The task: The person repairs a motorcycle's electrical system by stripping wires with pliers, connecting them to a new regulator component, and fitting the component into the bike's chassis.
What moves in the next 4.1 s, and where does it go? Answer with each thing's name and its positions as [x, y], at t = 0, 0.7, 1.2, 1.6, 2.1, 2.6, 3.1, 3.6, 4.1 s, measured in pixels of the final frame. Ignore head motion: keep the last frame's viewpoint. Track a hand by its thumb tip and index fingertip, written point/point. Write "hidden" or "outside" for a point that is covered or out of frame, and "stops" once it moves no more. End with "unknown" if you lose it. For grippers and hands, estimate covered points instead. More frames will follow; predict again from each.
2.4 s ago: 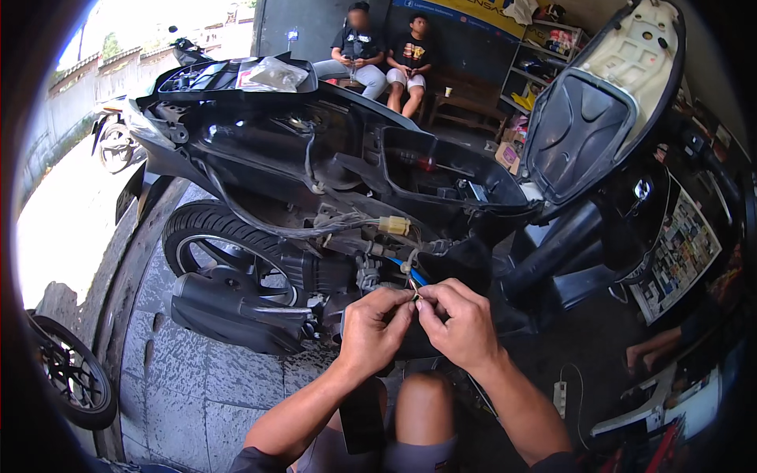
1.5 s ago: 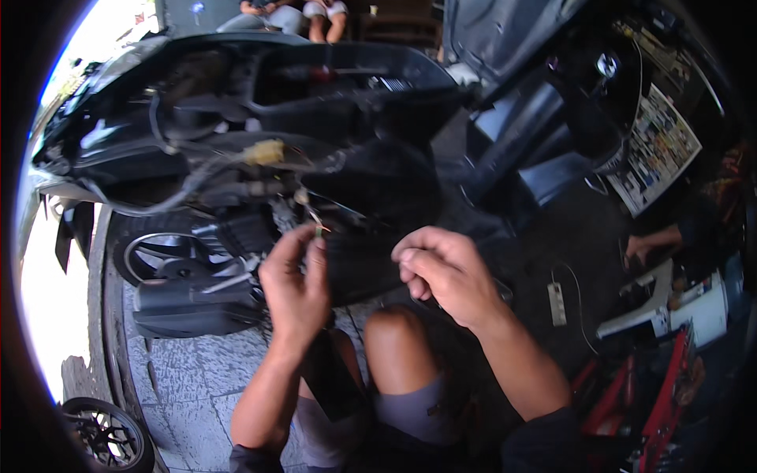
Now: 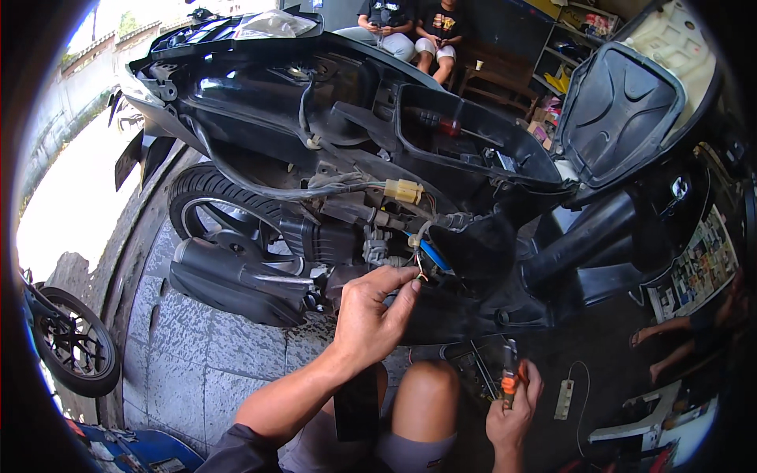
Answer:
orange-handled pliers: [509, 376] [470, 306] [458, 331] [426, 344] [465, 325] [463, 334] [423, 345] [465, 350] [445, 320]
left hand: [414, 284]/[416, 274] [420, 287]/[423, 273] [418, 287]/[429, 276] [417, 287]/[429, 275] [419, 290]/[429, 272] [417, 289]/[428, 275] [421, 287]/[423, 276] [406, 278]/[404, 277] [395, 273]/[403, 292]
right hand: [501, 401]/[509, 375] [497, 343]/[495, 313] [484, 382]/[473, 373] [437, 396]/[424, 375] [481, 372]/[485, 330] [477, 379]/[468, 361] [441, 407]/[431, 392] [466, 400]/[449, 382] [464, 358]/[441, 331]

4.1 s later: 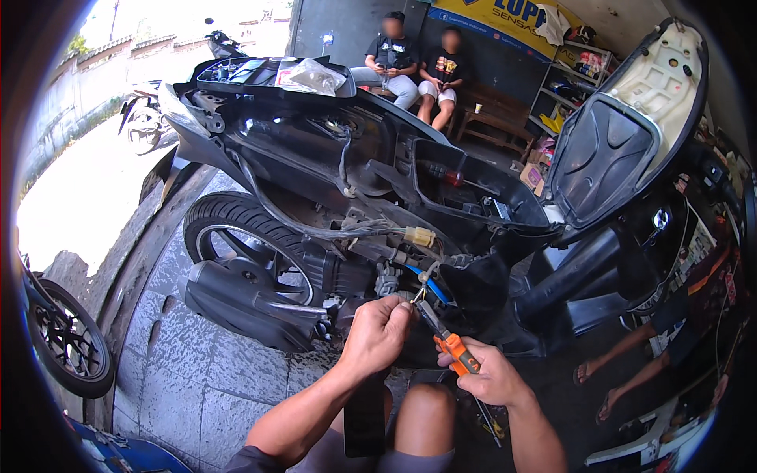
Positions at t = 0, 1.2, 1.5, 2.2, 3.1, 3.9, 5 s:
orange-handled pliers: [450, 343] [480, 363] [483, 440] hidden outside hidden hidden
smartphone: [364, 420] [364, 420] [364, 420] [364, 420] [514, 359] [543, 317] [541, 320]
coloured wire bundle with black regulator: [420, 296] [417, 299] [407, 295] [376, 323] [376, 323] [376, 323] [397, 302]
left hand: [406, 304]/[412, 320] [400, 297]/[414, 320] [398, 294]/[404, 315] [333, 328]/[338, 345] [372, 400]/[369, 407] [386, 409]/[377, 408] [394, 323]/[392, 306]
right hand: [464, 379]/[444, 355] [489, 394]/[474, 380] [476, 462]/[472, 454] [466, 452]/[458, 457] [498, 382]/[527, 360] [516, 321]/[551, 333] [492, 352]/[488, 342]

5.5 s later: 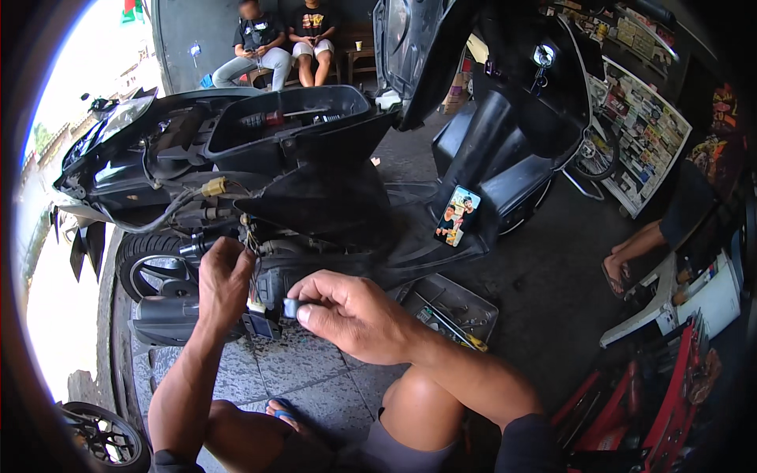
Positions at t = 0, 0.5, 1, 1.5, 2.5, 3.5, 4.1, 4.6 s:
roll of black electrical tape: [291, 309] [285, 253] [266, 263] [257, 260] [238, 259] [228, 244] [260, 252] [255, 268]
coloured wire bundle with black regulator: [253, 274] [268, 263] [270, 262] [265, 258] [242, 259] [251, 269] [265, 248] [273, 251]
left hand: [248, 252]/[244, 258] [253, 262]/[249, 258] [253, 273]/[241, 268] [257, 281]/[249, 257] [228, 253]/[224, 268] [237, 259]/[235, 273] [244, 265]/[248, 243] [251, 263]/[247, 261]
right hand: [302, 314]/[302, 310] [300, 254]/[283, 259] [282, 265]/[276, 275] [263, 267]/[264, 259] [244, 260]/[237, 257] [247, 258]/[238, 249] [277, 241]/[255, 240] [260, 258]/[261, 245]

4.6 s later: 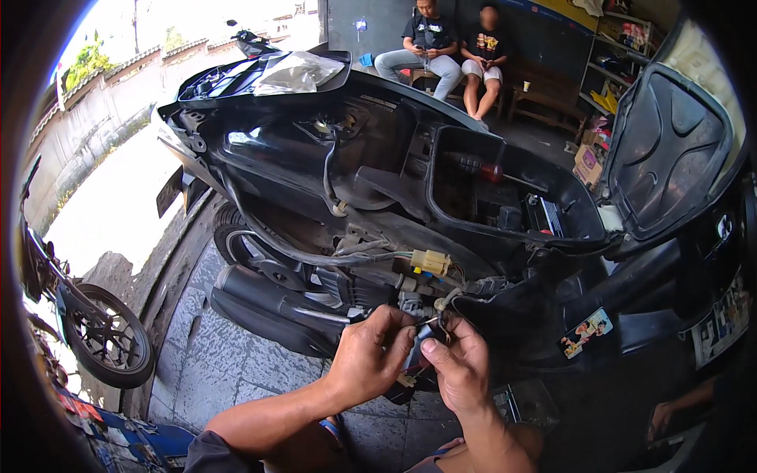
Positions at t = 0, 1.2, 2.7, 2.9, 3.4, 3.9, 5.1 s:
roll of black electrical tape: [419, 348] [410, 354] [404, 330] [411, 317] [410, 351] [409, 347] [404, 341]
coloured wire bundle with black regulator: [434, 324] [435, 324] [426, 338] [431, 334] [439, 322] [438, 325] [431, 325]
left hand: [409, 332]/[405, 326] [412, 325]/[410, 332] [399, 328]/[391, 315] [417, 319]/[410, 344] [409, 360]/[407, 320] [424, 359]/[408, 330] [416, 335]/[422, 326]

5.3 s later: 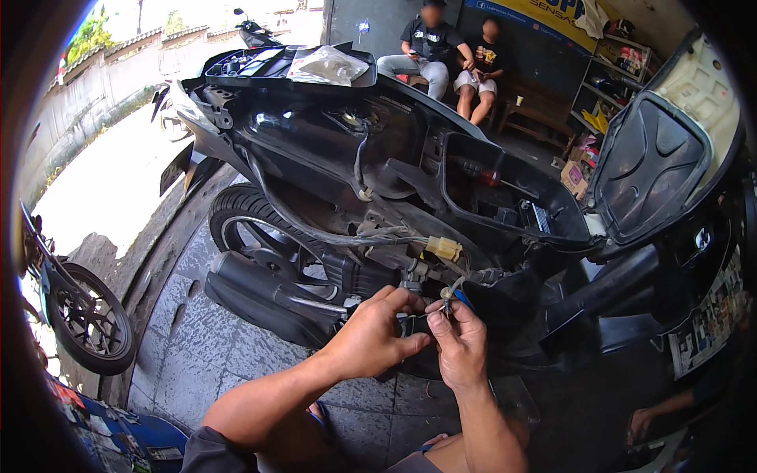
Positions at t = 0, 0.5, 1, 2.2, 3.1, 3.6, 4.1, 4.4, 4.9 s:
roll of black electrical tape: [408, 325] [409, 302] [420, 335] [415, 295] [423, 316] [418, 296] [424, 295] [427, 318] [429, 313]
coloured wire bundle with black regulator: [440, 310] [431, 322] [435, 312] [429, 317] [439, 312] [434, 311] [439, 312] stops
left hand: [427, 336]/[418, 309] [423, 307]/[415, 301] [420, 309]/[418, 317] [416, 309]/[409, 314] [411, 313]/[413, 309] [419, 310]/[410, 323] [426, 307]/[426, 305] [414, 310]/[422, 298] [412, 312]/[415, 302]
right hand: [434, 314]/[429, 312] [433, 312]/[426, 310] [429, 310]/[425, 307] [424, 312]/[425, 299] [422, 326]/[430, 312] [428, 314]/[432, 301] [432, 311]/[434, 299] [466, 315]/[440, 305] [426, 325]/[434, 297]

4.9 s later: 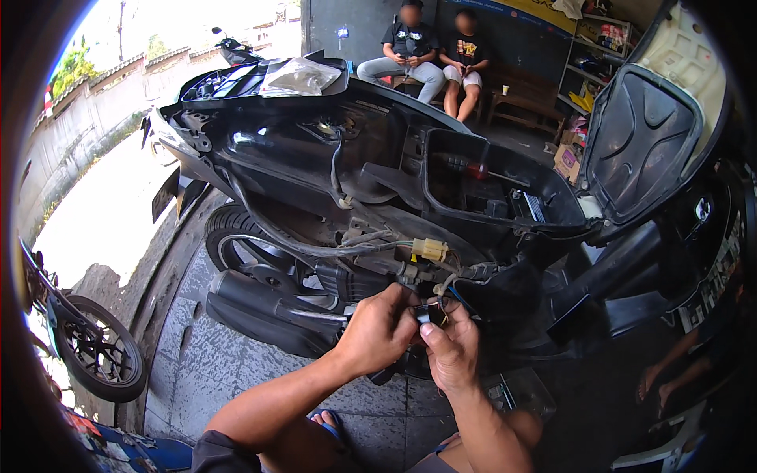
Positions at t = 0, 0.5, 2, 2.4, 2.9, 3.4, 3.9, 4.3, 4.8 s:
roll of black electrical tape: [427, 315] [420, 301] [436, 332] [445, 332] [452, 340] [452, 390] [447, 368] [455, 368] [463, 373]
coloured wire bundle with black regulator: [441, 312] [435, 313] [435, 311] [439, 309] [442, 310] [431, 309] [429, 317] stops
left hand: [409, 315]/[411, 304] [419, 315]/[412, 321] [436, 319]/[429, 324] [435, 320]/[425, 320] [441, 324]/[429, 324] [425, 328]/[421, 321] [416, 325]/[410, 321] [413, 330]/[411, 313] [426, 330]/[418, 330]
right hand: [425, 327]/[431, 298] [430, 317]/[431, 303] [437, 336]/[443, 338] [438, 332]/[445, 332] [447, 331]/[451, 325] [441, 384]/[439, 384] [452, 353]/[443, 353] [462, 350]/[450, 349] [472, 351]/[460, 352]

